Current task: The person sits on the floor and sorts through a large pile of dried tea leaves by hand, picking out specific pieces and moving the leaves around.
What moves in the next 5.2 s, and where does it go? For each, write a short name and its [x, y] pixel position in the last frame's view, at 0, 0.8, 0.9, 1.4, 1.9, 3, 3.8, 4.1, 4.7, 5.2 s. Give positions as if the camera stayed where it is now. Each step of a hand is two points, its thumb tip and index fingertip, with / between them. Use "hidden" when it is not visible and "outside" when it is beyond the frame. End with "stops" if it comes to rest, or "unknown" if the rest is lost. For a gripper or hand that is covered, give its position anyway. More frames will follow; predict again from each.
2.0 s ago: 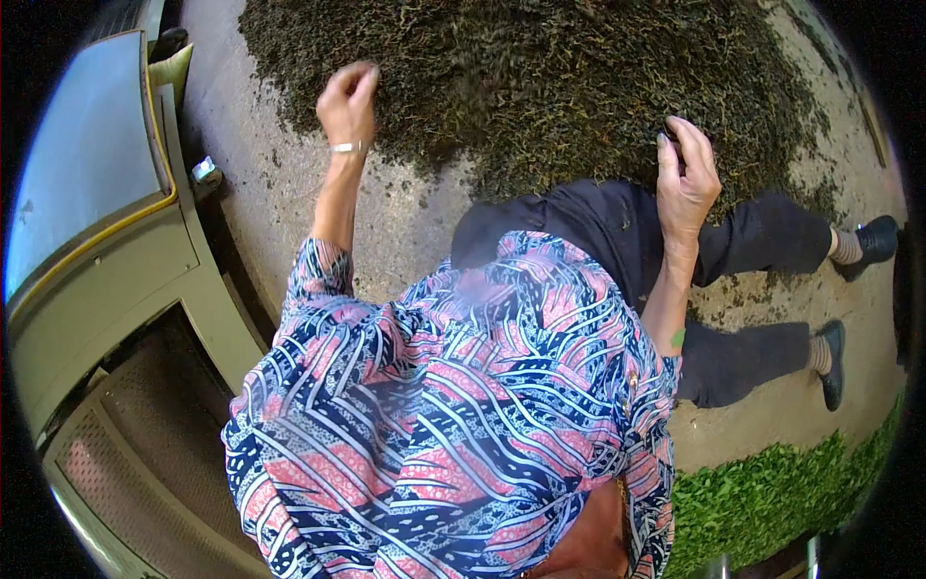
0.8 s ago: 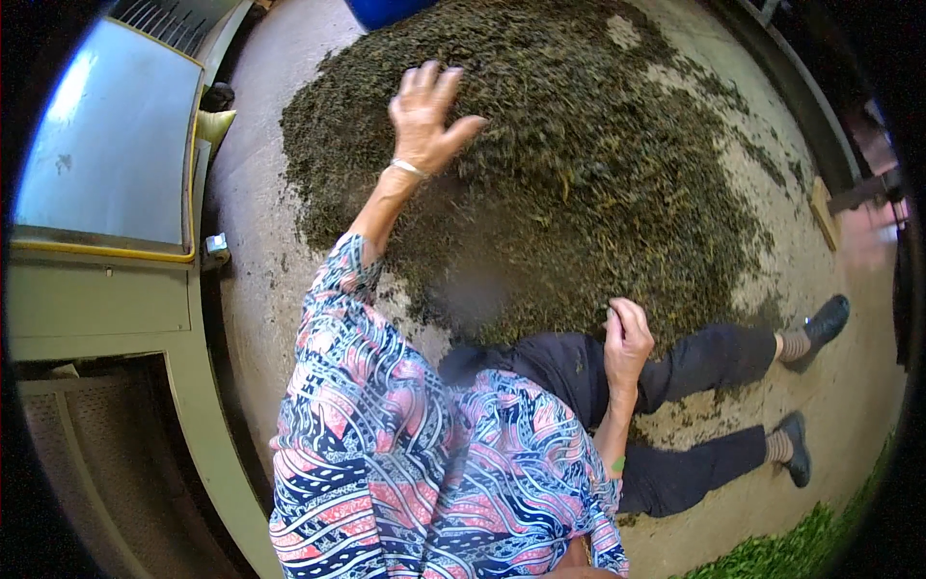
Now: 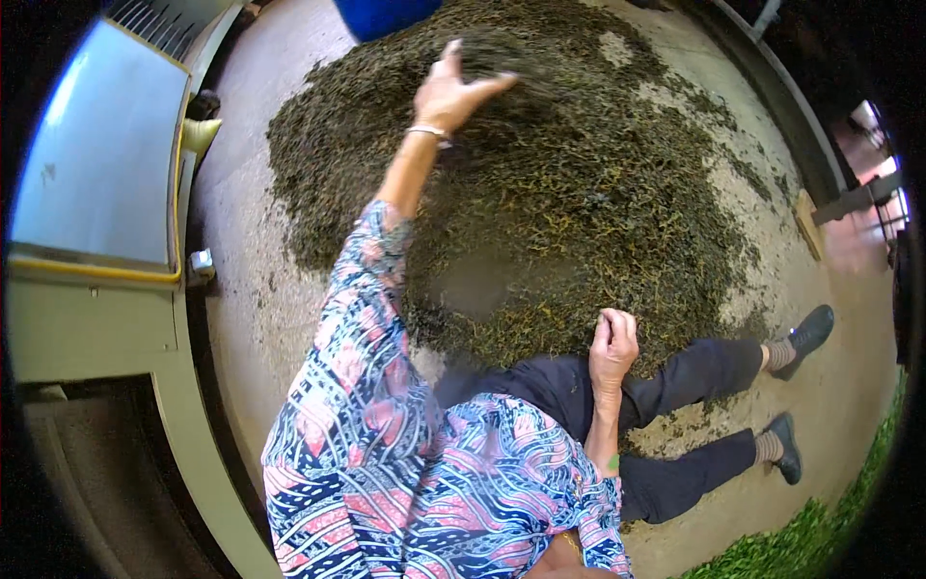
pile of dark dried tea leaves: [518, 188] [529, 199] [532, 205] [544, 213] [544, 213] [544, 213] [544, 213] [545, 208] [517, 210] [522, 225]
left hand: [508, 82]/[456, 48] [448, 177]/[452, 159] [455, 193]/[466, 167] [530, 150]/[520, 138] [534, 131]/[519, 130] [535, 180]/[540, 170] [494, 321]/[505, 277] [506, 284]/[495, 233] [510, 125]/[509, 79] [471, 255]/[490, 214]
right hand: [608, 316]/[609, 309] [598, 329]/[604, 314] [595, 334]/[602, 319] [595, 335]/[599, 324] [590, 338]/[594, 329] [589, 339]/[592, 331] [570, 347]/[599, 311] [562, 311]/[581, 270] [586, 157]/[594, 120] [613, 302]/[638, 279]

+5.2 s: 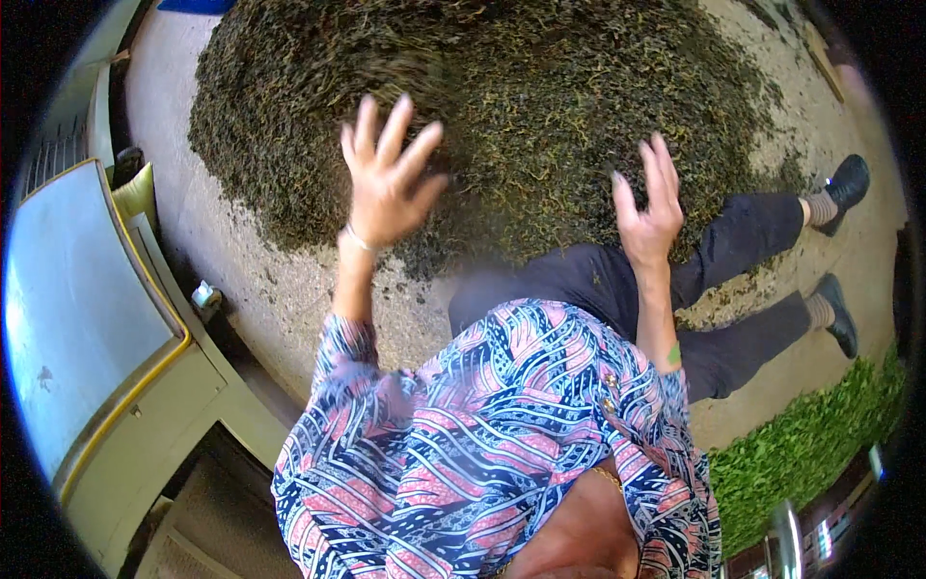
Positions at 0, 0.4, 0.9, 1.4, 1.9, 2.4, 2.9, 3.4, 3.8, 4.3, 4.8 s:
pile of dark dried tea leaves: [477, 109] [479, 115] [487, 111] [509, 129] [488, 120] [470, 94] [438, 96] [476, 87] [476, 87] [476, 87] [512, 91]
left hand: [432, 169]/[430, 119] [276, 251]/[306, 250] [352, 177]/[372, 164] [451, 70]/[481, 52] [358, 234]/[384, 241] [417, 208]/[455, 201] [507, 76]/[498, 44] [381, 7]/outside [574, 160]/[572, 175] [564, 106]/[599, 79] outside
right hand: [622, 172]/[647, 140] [688, 214]/[676, 189] [620, 156]/[615, 140] [617, 73]/[614, 31] [624, 200]/[633, 167] [608, 225]/[621, 186] [573, 152]/[611, 98] [588, 191]/[606, 164] [576, 184]/[590, 155] [634, 178]/[637, 158] [668, 212]/[677, 198]

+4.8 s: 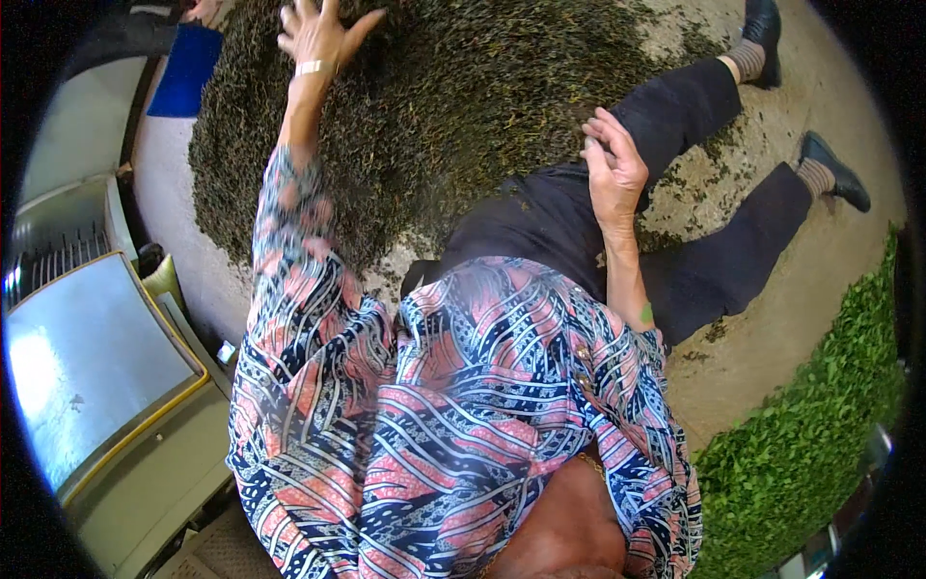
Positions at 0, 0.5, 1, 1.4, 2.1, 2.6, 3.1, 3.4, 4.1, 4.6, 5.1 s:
pile of dark dried tea leaves: [412, 101] [383, 106] [379, 109] [380, 117] [377, 126] [373, 118] [404, 128] [387, 138] [391, 111] [400, 105] [391, 105]
left hand: [352, 19]/outside [446, 247]/[465, 223] [436, 125]/[463, 123] [347, 64]/[338, 27] [321, 107]/[337, 81] [246, 104]/[229, 101] [378, 161]/[360, 139] [494, 198]/[512, 172] [520, 88]/[530, 53] [354, 126]/[342, 94] [455, 116]/[458, 90]
right hand: [583, 133]/[584, 115] [649, 163]/[647, 149] [647, 179]/[645, 170] [642, 181]/[641, 171] [643, 182]/[641, 171] [651, 177]/[648, 166] [602, 125]/[612, 103] [679, 148]/[677, 131] [682, 199]/[679, 188] [590, 120]/[591, 96] [665, 115]/[661, 105]

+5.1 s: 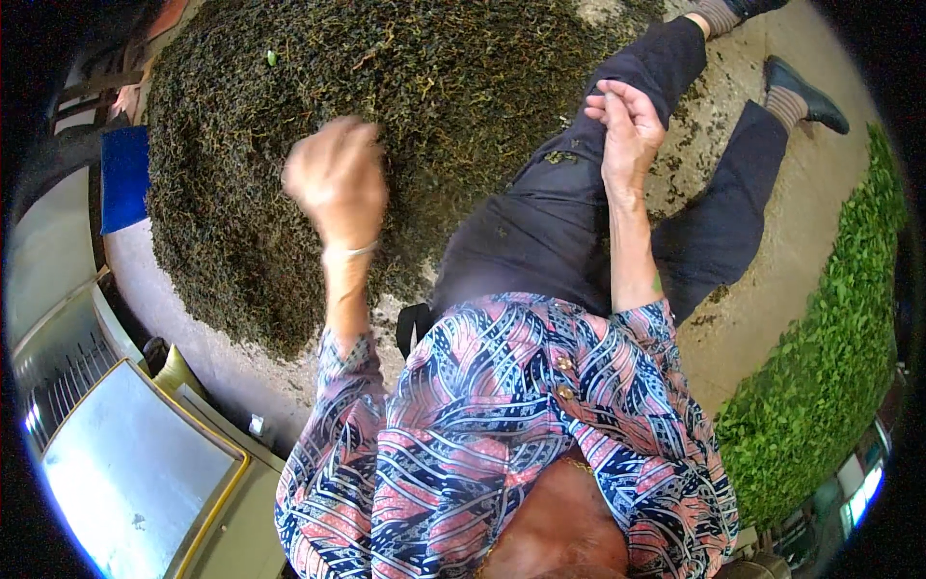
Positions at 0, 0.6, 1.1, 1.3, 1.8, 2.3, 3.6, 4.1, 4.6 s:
small green leaf: [271, 58] [271, 58] [271, 58] [271, 58] [271, 58] [265, 78] [316, 142] [434, 136] hidden
left hand: [380, 148]/[373, 124] [431, 165]/[442, 151] [405, 93]/[404, 74] [438, 81]/[446, 64] [305, 132]/[290, 130] [264, 78]/[261, 77] [310, 137]/[321, 133] [430, 131]/[438, 129] [317, 105]/[314, 91]
right hand: [610, 91]/[603, 82] [542, 119]/[536, 107] [486, 87]/[483, 66] [502, 88]/[496, 77] [485, 106]/[478, 97] [489, 110]/[482, 101] [402, 130]/[399, 117] [446, 138]/[441, 118] [819, 410]/[830, 395]

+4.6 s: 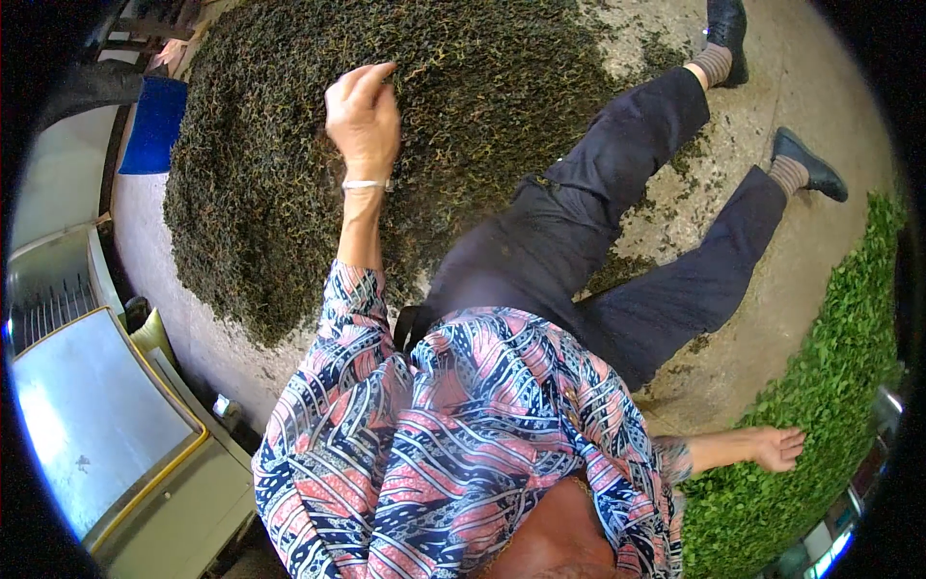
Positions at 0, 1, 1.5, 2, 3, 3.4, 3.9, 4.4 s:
small clump of dried tea leaves: hidden hidden [621, 256] [607, 198] [499, 184] [499, 184] [481, 166] [471, 159]
left hand: [388, 80]/[390, 65] [436, 108]/[420, 73] [526, 161]/[535, 144] [466, 126]/[476, 112] [486, 174]/[495, 160] [480, 194]/[498, 168] [463, 147]/[466, 133] [333, 73]/[330, 65]
right hand: [791, 459]/[802, 448] [585, 280]/[605, 240] [621, 252]/[628, 235] [628, 191]/[612, 171] [502, 191]/[495, 175] [501, 185]/[497, 180] [485, 169]/[476, 162] [461, 160]/[462, 167]

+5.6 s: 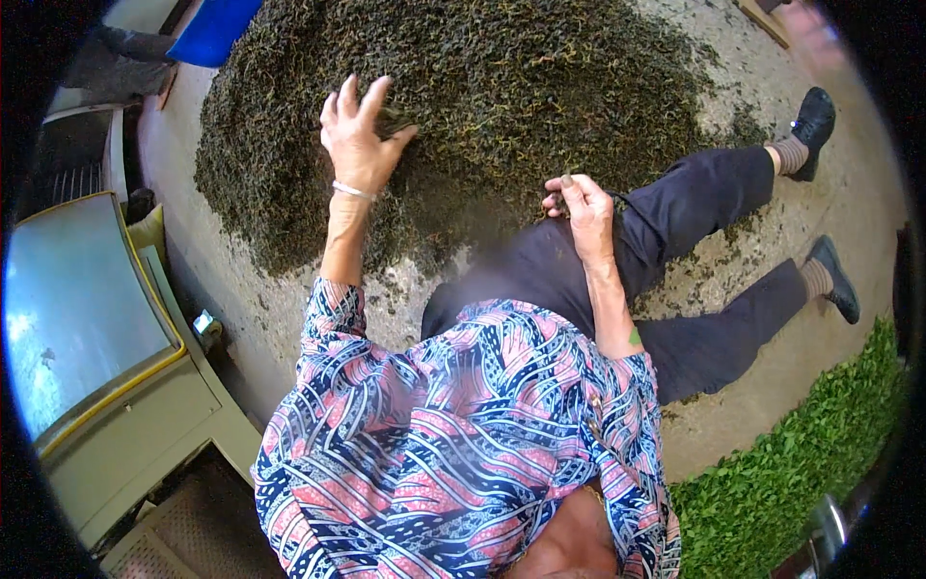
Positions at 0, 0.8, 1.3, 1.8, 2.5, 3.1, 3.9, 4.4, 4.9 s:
left hand: [409, 119]/[394, 88] [375, 124]/[367, 108] [396, 154]/[394, 144] [454, 222]/[442, 217] [526, 206]/[544, 192] [379, 135]/[384, 138] [412, 159]/[423, 159] [441, 167]/[453, 155] [448, 163]/[448, 172]
right hand: [562, 175]/[550, 185] [555, 184]/[553, 178] [483, 207]/[473, 203] [520, 177]/[523, 178] [596, 172]/[593, 163] [580, 171]/[586, 156] [575, 175]/[574, 159] stops

